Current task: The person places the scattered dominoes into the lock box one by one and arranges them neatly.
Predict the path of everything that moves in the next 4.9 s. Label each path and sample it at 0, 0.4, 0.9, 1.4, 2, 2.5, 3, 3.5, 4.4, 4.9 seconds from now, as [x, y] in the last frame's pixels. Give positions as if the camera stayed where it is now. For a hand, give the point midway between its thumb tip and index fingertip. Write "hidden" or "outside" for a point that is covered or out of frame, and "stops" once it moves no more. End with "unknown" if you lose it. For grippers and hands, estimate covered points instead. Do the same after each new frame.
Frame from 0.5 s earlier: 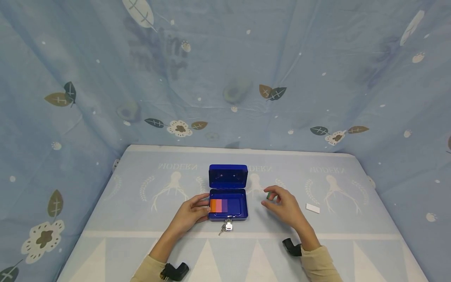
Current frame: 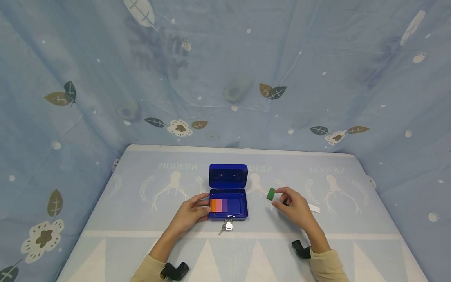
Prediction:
black domino: [286, 201] [286, 200] [286, 201] [286, 201] [282, 199] [272, 197] [261, 197] [251, 198] [235, 202] [231, 205]
right hand: [272, 199] [283, 201] [286, 201] [287, 203] [282, 200] [272, 198] [261, 199] [250, 200] [234, 204] [231, 207]

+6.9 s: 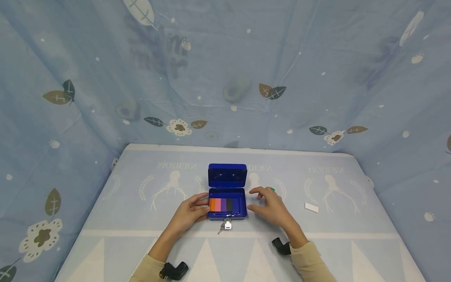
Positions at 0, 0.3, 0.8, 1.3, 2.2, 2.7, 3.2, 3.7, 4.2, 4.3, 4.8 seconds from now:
green domino: [272, 190] [271, 191] [270, 192] [270, 192] [270, 193] [270, 193] [269, 193] [264, 193] [256, 195] [255, 196] [248, 198]
right hand: [246, 201] [254, 199] [264, 193] [270, 191] [271, 195] [271, 195] [270, 195] [263, 196] [256, 198] [255, 198] [247, 200]

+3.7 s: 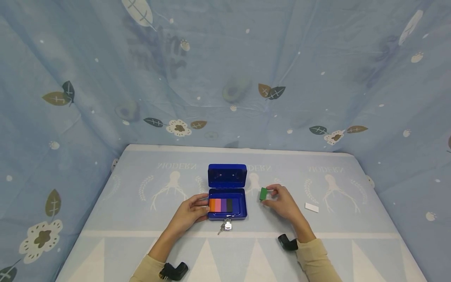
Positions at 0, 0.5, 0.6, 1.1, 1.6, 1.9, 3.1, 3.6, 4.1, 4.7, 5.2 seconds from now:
green domino: [264, 193] [256, 196] [255, 196] [248, 198] [243, 199] [240, 201] [236, 204] stops
right hand: [263, 196] [256, 198] [255, 199] [247, 200] [242, 201] [239, 203] [235, 206] [235, 207] [234, 207] [237, 203] [251, 202]

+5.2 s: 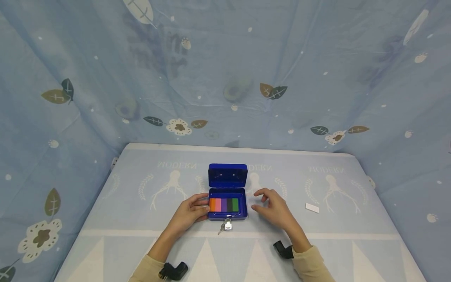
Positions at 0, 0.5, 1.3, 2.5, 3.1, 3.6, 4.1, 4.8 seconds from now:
white domino: [312, 208] [312, 208] hidden [312, 207] [309, 206] [304, 206] [295, 204] [278, 204]
right hand: [251, 202] [273, 204] [298, 203] [312, 207] [309, 208] [303, 207] [294, 205] [277, 207]

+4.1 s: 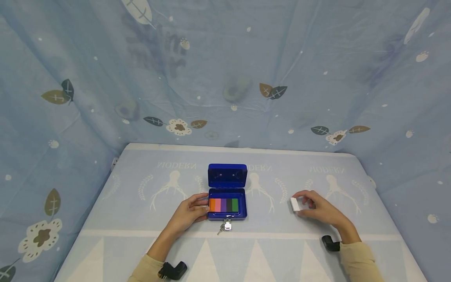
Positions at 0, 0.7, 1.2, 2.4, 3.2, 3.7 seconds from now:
white domino: [295, 204] [277, 205] [268, 205] [242, 203] stops
right hand: [294, 206] [277, 207] [266, 207] [241, 204] stops

